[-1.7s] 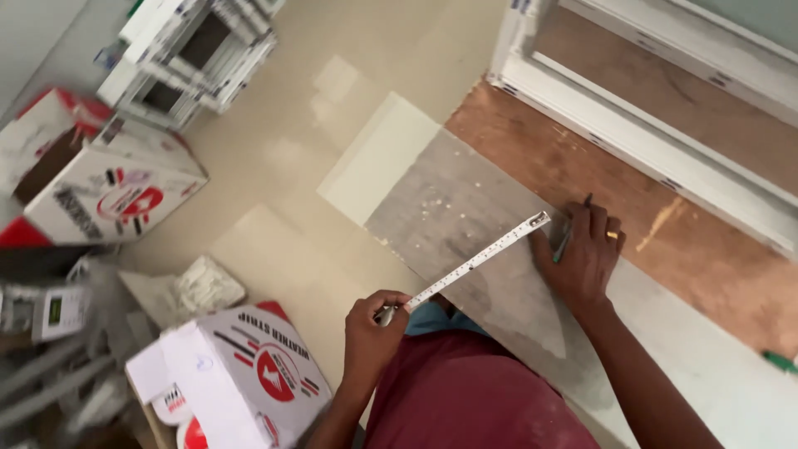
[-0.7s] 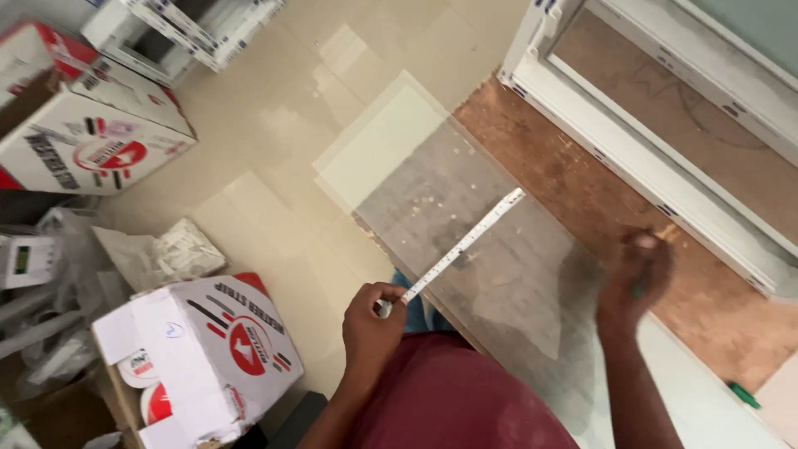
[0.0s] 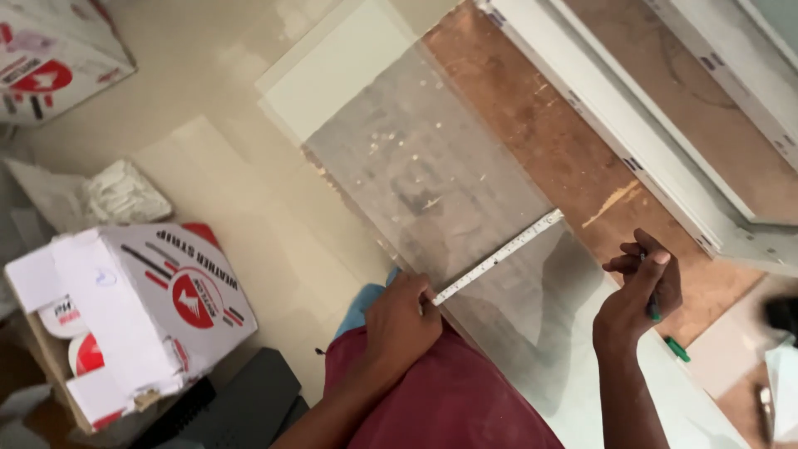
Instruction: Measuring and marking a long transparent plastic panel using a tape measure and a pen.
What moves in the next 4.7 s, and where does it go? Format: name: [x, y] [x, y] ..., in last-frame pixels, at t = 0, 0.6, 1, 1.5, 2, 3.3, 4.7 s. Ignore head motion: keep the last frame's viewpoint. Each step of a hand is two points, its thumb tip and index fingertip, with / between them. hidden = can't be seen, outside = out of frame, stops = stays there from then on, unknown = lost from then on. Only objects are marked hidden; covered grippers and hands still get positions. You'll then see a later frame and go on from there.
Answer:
tape measure with white blade: [491, 262] [504, 259] [513, 260] stops
black marker pen with green end: [650, 287] [591, 281] [587, 258] [599, 242] [590, 243] [552, 280] [542, 273]
left hand: [427, 306]/[430, 298] [448, 298]/[447, 294] [459, 303]/[458, 297] [463, 305]/[461, 298] [461, 306]/[460, 300] [464, 302]/[462, 296] [461, 299]/[461, 293]
right hand: [666, 254]/[636, 238] [568, 266]/[572, 249] [554, 256]/[554, 245] [565, 243]/[565, 234] [558, 247]/[555, 237] [524, 283]/[520, 273] [515, 277]/[509, 268]

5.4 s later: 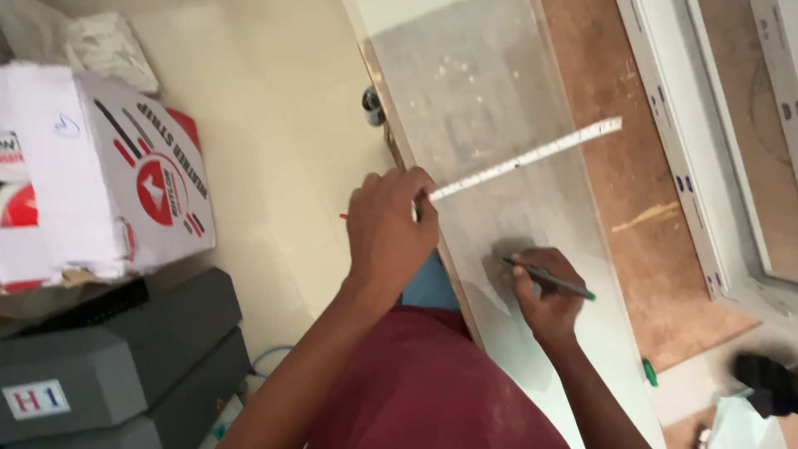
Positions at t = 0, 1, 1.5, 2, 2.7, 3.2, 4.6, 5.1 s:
tape measure with white blade: [511, 165] outside outside outside outside outside outside outside
black marker pen with green end: [550, 278] [479, 136] [488, 22] [496, 22] [485, 15] [410, 37] [419, 36] [497, 159]
left hand: [425, 201]/[429, 194] [326, 4]/outside [332, 38]/[336, 26] [327, 38]/[328, 27] [324, 38]/[325, 27] [323, 35]/[325, 24] [322, 33]/[325, 24] [354, 23]/[354, 11]
right hand: [518, 269]/[517, 258] [442, 123]/[446, 110] [456, 26]/[459, 8] [463, 27]/[467, 9] [454, 21]/[453, 8] [381, 44]/[379, 27] [391, 40]/[389, 28] [472, 141]/[477, 137]

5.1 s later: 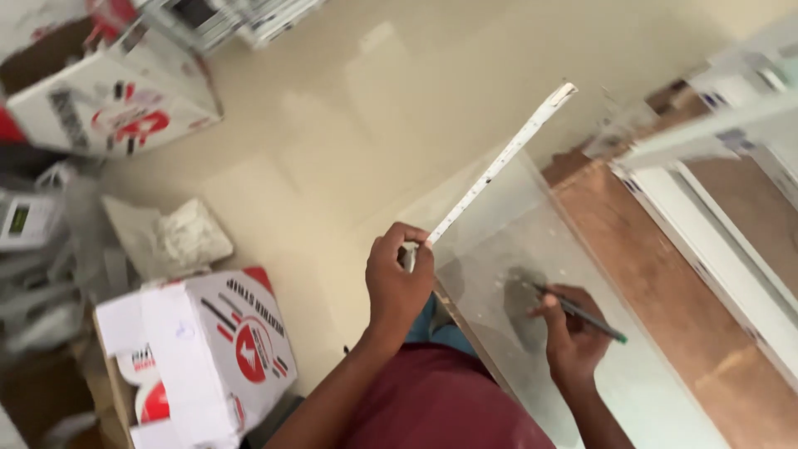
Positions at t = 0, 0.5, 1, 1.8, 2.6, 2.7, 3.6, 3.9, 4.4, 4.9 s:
tape measure with white blade: [484, 181] [646, 333] outside outside outside outside outside outside outside outside
black marker pen with green end: [579, 312] outside outside outside outside outside outside outside outside outside
left hand: [426, 249]/[424, 241] [562, 381]/[563, 377] outside outside outside outside outside outside outside outside
right hand: [549, 299]/[550, 290] outside/[605, 439] outside outside outside outside outside outside outside outside

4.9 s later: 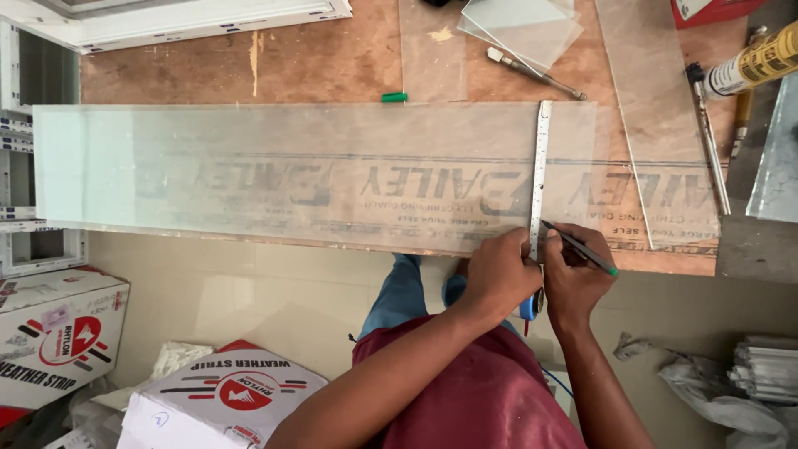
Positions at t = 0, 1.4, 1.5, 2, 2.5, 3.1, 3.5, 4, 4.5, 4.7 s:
tape measure with white blade: [536, 207] [383, 204] [362, 198] [312, 188] [306, 184] stops
black marker pen with green end: [580, 247] [521, 230] [498, 225] [421, 215] [343, 170] [343, 159] [342, 157] [348, 158] [337, 201] [339, 201]
left hand: [537, 259]/[531, 253] [383, 259]/[377, 256] [354, 256]/[349, 254] [308, 251]/[305, 251] [306, 250]/[298, 247] stops
right hand: [553, 233]/[561, 228] [493, 218]/[498, 211] [470, 215]/[476, 208] [396, 213]/[400, 204] [322, 174]/[321, 167] [323, 163]/[324, 158] [322, 163]/[322, 157] [327, 164]/[327, 158] [321, 212]/[317, 206] [324, 212]/[319, 205]

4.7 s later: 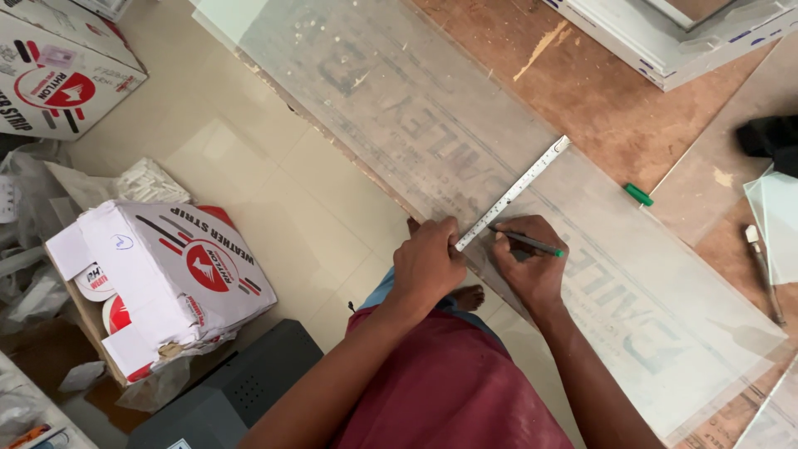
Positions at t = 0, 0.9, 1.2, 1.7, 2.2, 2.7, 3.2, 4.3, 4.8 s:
tape measure with white blade: [507, 198] [505, 191] [481, 172] [449, 209] [441, 170] [433, 223] [471, 317] [488, 336] [488, 338]
black marker pen with green end: [526, 241] [533, 240] [593, 272] [592, 287] [578, 309] [665, 335] [693, 293] [682, 324] [612, 355]
left hand: [452, 250]/[451, 242] [452, 249]/[450, 241] [445, 236]/[437, 237] [461, 209]/[452, 212] [466, 175]/[450, 169] [463, 221]/[452, 221] [496, 323]/[479, 314] [514, 338]/[497, 328] [514, 343]/[498, 329]
right hand: [501, 236]/[501, 228] [507, 237]/[510, 228] [565, 257]/[569, 248] [584, 268]/[584, 264] [556, 320]/[563, 314] [634, 311]/[639, 304] [656, 277]/[660, 271] [637, 308]/[641, 300] [582, 341]/[583, 335]

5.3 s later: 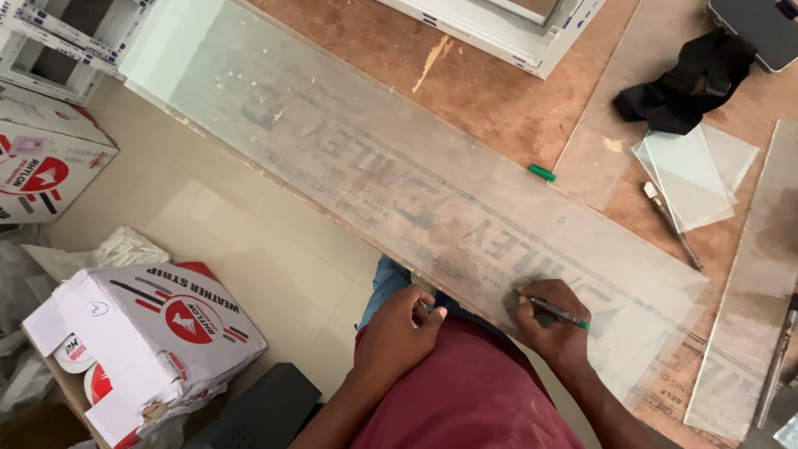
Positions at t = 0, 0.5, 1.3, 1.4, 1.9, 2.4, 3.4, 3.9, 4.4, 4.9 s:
tape measure with white blade: [420, 312] [411, 310] [266, 231] [257, 223] [251, 216] [258, 228] [284, 224] [267, 219] stops
black marker pen with green end: [551, 308] [576, 290] [280, 143] [270, 132] [275, 118] [305, 70] [330, 80] [283, 112] [282, 114] [302, 106]
left hand: [443, 313]/[430, 304] [430, 311]/[418, 305] [277, 225]/[272, 228] [267, 218]/[264, 222] [259, 211]/[259, 215] [272, 219]/[273, 221] [294, 219]/[293, 219] [275, 214]/[274, 218] stops
right hand: [523, 302]/[524, 294] [542, 272]/[544, 266] [262, 149]/[259, 142] [254, 138]/[253, 132] [258, 122]/[259, 117] [290, 94]/[287, 87] [308, 99]/[305, 91] [270, 118]/[265, 111] [270, 120]/[266, 114] [287, 112]/[285, 107]

